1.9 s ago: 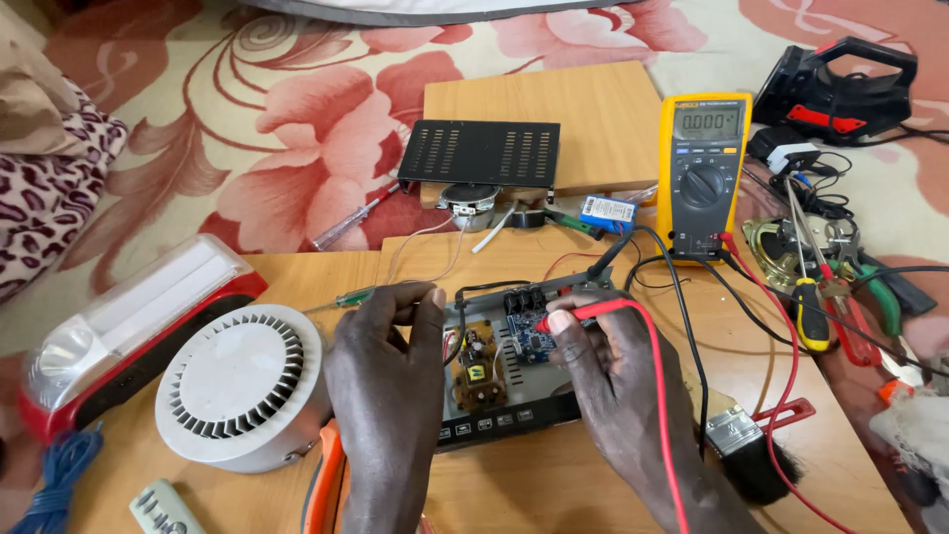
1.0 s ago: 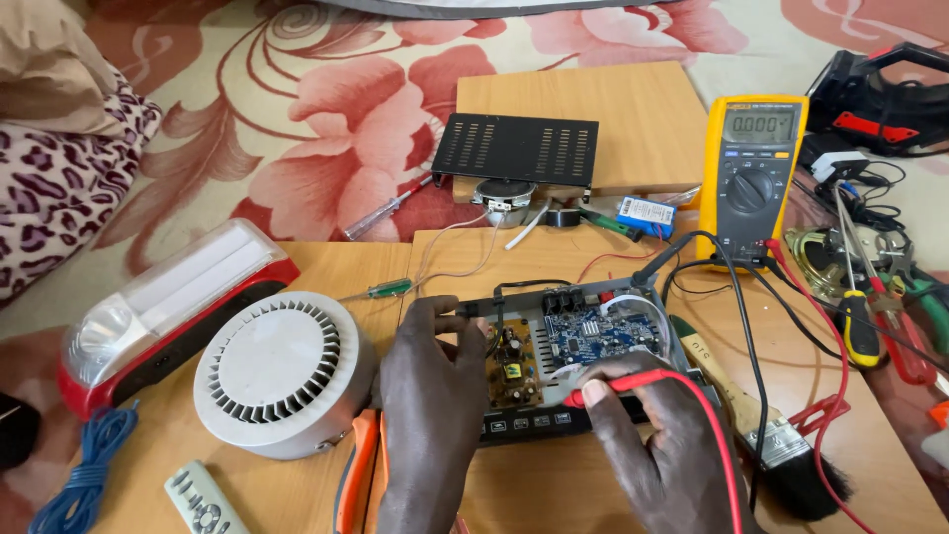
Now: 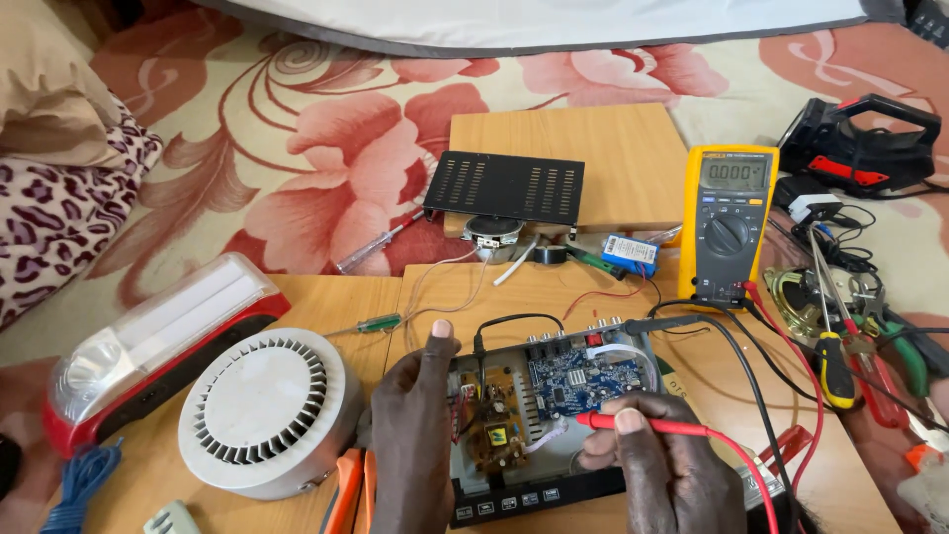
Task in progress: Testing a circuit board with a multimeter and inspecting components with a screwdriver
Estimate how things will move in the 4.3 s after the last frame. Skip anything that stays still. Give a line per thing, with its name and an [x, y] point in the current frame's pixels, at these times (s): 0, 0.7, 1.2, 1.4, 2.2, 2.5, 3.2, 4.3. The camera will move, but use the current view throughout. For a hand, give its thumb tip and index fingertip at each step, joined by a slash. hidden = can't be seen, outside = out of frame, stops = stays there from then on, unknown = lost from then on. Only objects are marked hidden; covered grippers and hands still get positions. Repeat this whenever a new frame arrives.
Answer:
open metal chassis with circuit boards: [549, 423] [559, 425] [557, 430] [556, 429] [555, 432] [555, 430] [551, 421] [583, 426]
left hand: [436, 326]/[459, 376] [447, 338]/[453, 336] [438, 333]/[446, 342] [428, 333]/[447, 360] [379, 349]/[445, 335] [440, 346]/[445, 337] [460, 339]/[472, 359] [564, 420]/[590, 358]
right hand: [636, 414]/[606, 413] [632, 404]/[611, 398] [630, 404]/[609, 404] [633, 405]/[612, 407] [634, 403]/[612, 403] [608, 410]/[610, 402] [607, 415]/[592, 401] [636, 421]/[623, 391]

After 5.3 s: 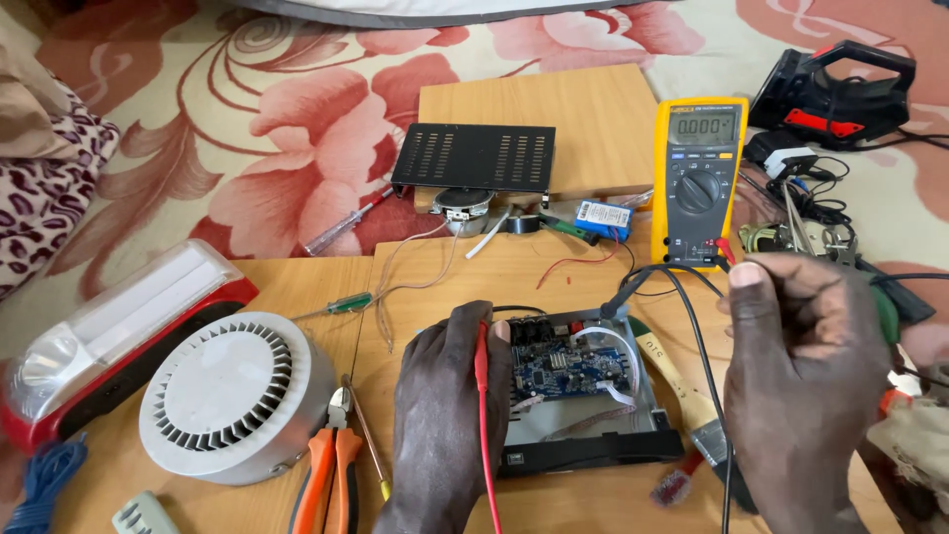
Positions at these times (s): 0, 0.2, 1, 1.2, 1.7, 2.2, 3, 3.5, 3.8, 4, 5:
black multimeter probe: [626, 292] [626, 292] [626, 292] [626, 292] [626, 292] [626, 292] [626, 292] [611, 294] [638, 283] [617, 311] [605, 343]
open metal chassis with circuit boards: [546, 393] [545, 394] [547, 394] [547, 394] [547, 394] [547, 394] [547, 394] [547, 394] [542, 390] [538, 393] [522, 389]
left hand: [502, 328]/[495, 323] [501, 327]/[499, 331] [503, 329]/[498, 323] [504, 329]/[500, 326] [505, 328]/[500, 322] [509, 327]/[501, 320] [507, 330]/[498, 323] [509, 327]/[508, 320] [507, 330]/[505, 320] [494, 327]/[494, 305] [505, 333]/[495, 348]
right hand: [746, 269]/[757, 262] [730, 265]/[740, 255] [713, 214]/[721, 203] [692, 201]/[704, 186] [689, 183]/[694, 192] [694, 188]/[709, 189] [693, 172]/[723, 209] [609, 318]/[605, 303] [610, 303]/[618, 298] [576, 334]/[570, 332] [566, 362]/[566, 358]

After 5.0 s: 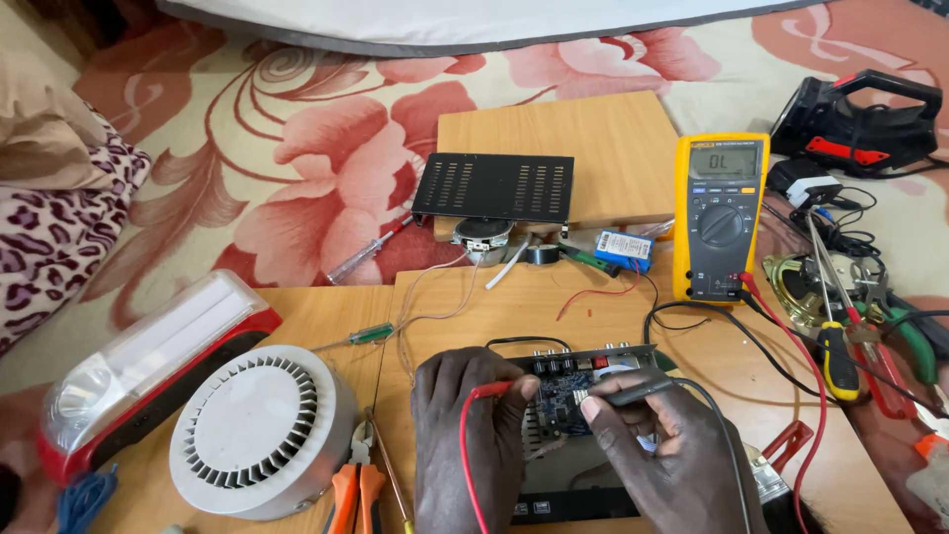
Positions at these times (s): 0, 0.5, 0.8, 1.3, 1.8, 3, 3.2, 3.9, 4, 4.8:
red multimeter probe: [495, 389] [491, 385] [504, 405] stops
black multimeter probe: [635, 392] [642, 392] [644, 401] [640, 415] [634, 415] [622, 415] stops
left hand: [532, 376]/[521, 389] [530, 376]/[519, 394] [549, 397]/[534, 395] [539, 393]/[525, 400] [542, 393]/[528, 401] [543, 395]/[530, 409] [542, 395]/[527, 405] stops

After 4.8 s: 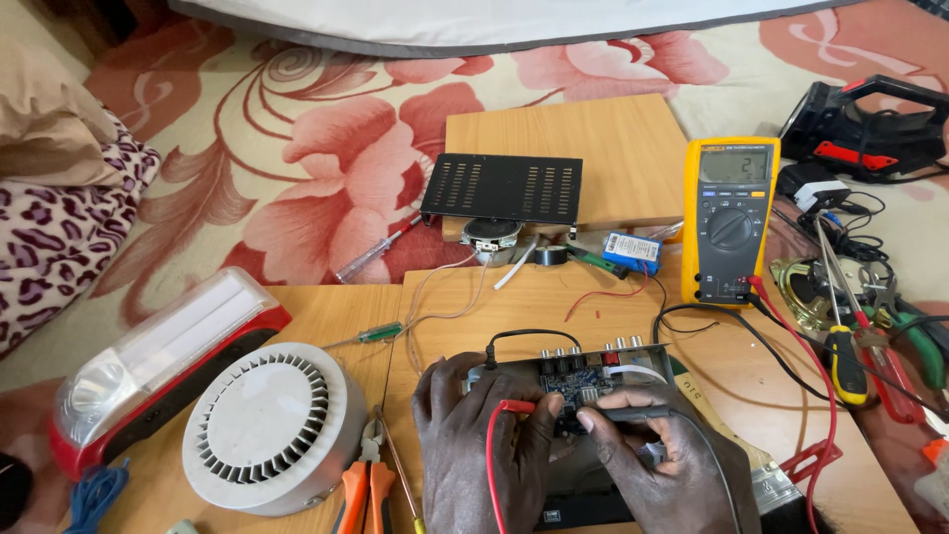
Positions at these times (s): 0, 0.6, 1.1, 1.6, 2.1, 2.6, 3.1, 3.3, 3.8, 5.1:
red multimeter probe: [517, 405] [515, 405] [517, 407] [521, 406] [521, 406] [520, 405] [519, 406] [518, 406] [523, 405] [554, 421]
black multimeter probe: [632, 412] [639, 414] [643, 410] [638, 410] [636, 411] [638, 411] [638, 409] [637, 409] [635, 408] [656, 390]
left hand: [558, 395]/[539, 399] [555, 391]/[540, 401] [554, 395]/[541, 402] [562, 397]/[540, 405] [563, 398]/[541, 403] [561, 396]/[541, 406] [560, 396]/[541, 404] [560, 397]/[541, 405] [564, 397]/[543, 406] [569, 413]/[566, 399]
right hand: [590, 415]/[598, 409] [595, 415]/[602, 406] [597, 410]/[606, 400] [592, 413]/[600, 402] [593, 414]/[597, 407] [591, 411]/[598, 409] [594, 410]/[605, 406] [593, 410]/[600, 406] [590, 409]/[599, 407] [619, 392]/[615, 382]

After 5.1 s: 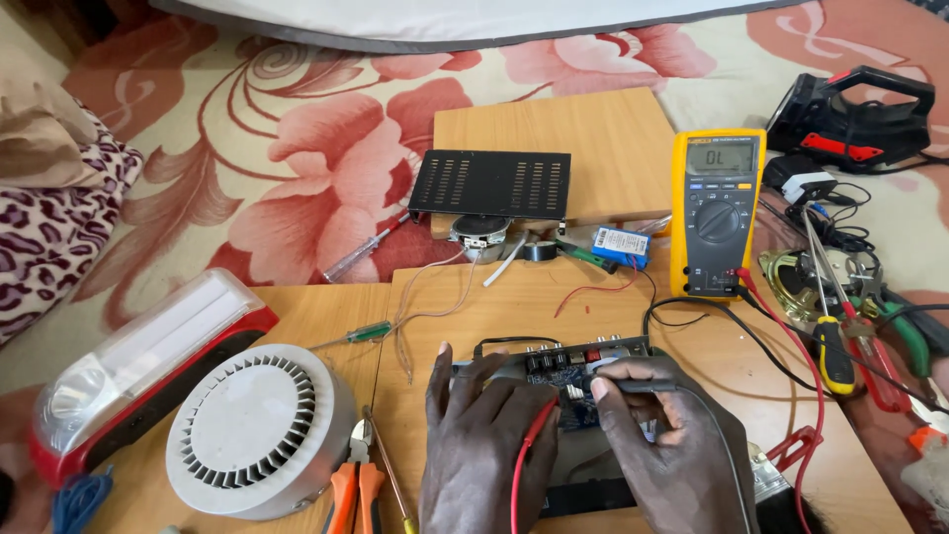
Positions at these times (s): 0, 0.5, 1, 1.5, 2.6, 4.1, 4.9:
red multimeter probe: [541, 418] [545, 427] [544, 425] [543, 423] [547, 417] [591, 417] [590, 417]
black multimeter probe: [644, 386] [628, 389] [625, 390] [626, 389] [729, 364] [683, 423] [681, 423]
left hand: [557, 410]/[553, 396] [556, 406]/[553, 398] [555, 409]/[554, 396] [555, 409]/[554, 396] [562, 401]/[561, 391] [604, 405]/[604, 396] [605, 406]/[603, 401]
right hand: [606, 388]/[602, 378] [594, 391]/[590, 382] [594, 393]/[590, 381] [595, 390]/[588, 384] [704, 351]/[686, 355] [647, 414]/[639, 388] [647, 412]/[637, 389]

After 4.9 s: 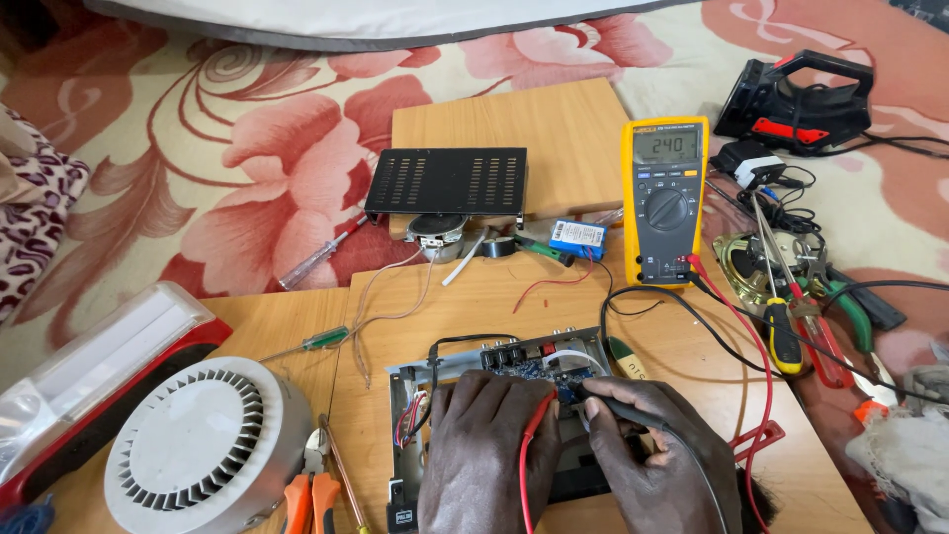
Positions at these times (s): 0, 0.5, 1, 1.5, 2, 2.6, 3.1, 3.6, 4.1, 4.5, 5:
red multimeter probe: [538, 412] [540, 414] [539, 407] [580, 413] [575, 443] [656, 377] [625, 388] [624, 401] [619, 402] stops
black multimeter probe: [630, 412] [630, 413] [651, 405] [605, 421] [601, 451] [456, 455] [520, 415] [539, 426] stops
left hand: [553, 400]/[551, 395] [554, 403]/[552, 398] [559, 402]/[544, 382] [550, 410]/[534, 366] [574, 421]/[560, 369] [478, 410]/[502, 375] [547, 394]/[538, 378] [558, 411]/[561, 386] stops
right hand: [597, 403]/[588, 381] [599, 402]/[588, 379] [614, 390]/[606, 364] [567, 427]/[565, 375] [559, 444]/[561, 402] [634, 368]/[666, 374] [603, 385]/[591, 364] [605, 402]/[592, 383] [602, 408]/[587, 378] stops

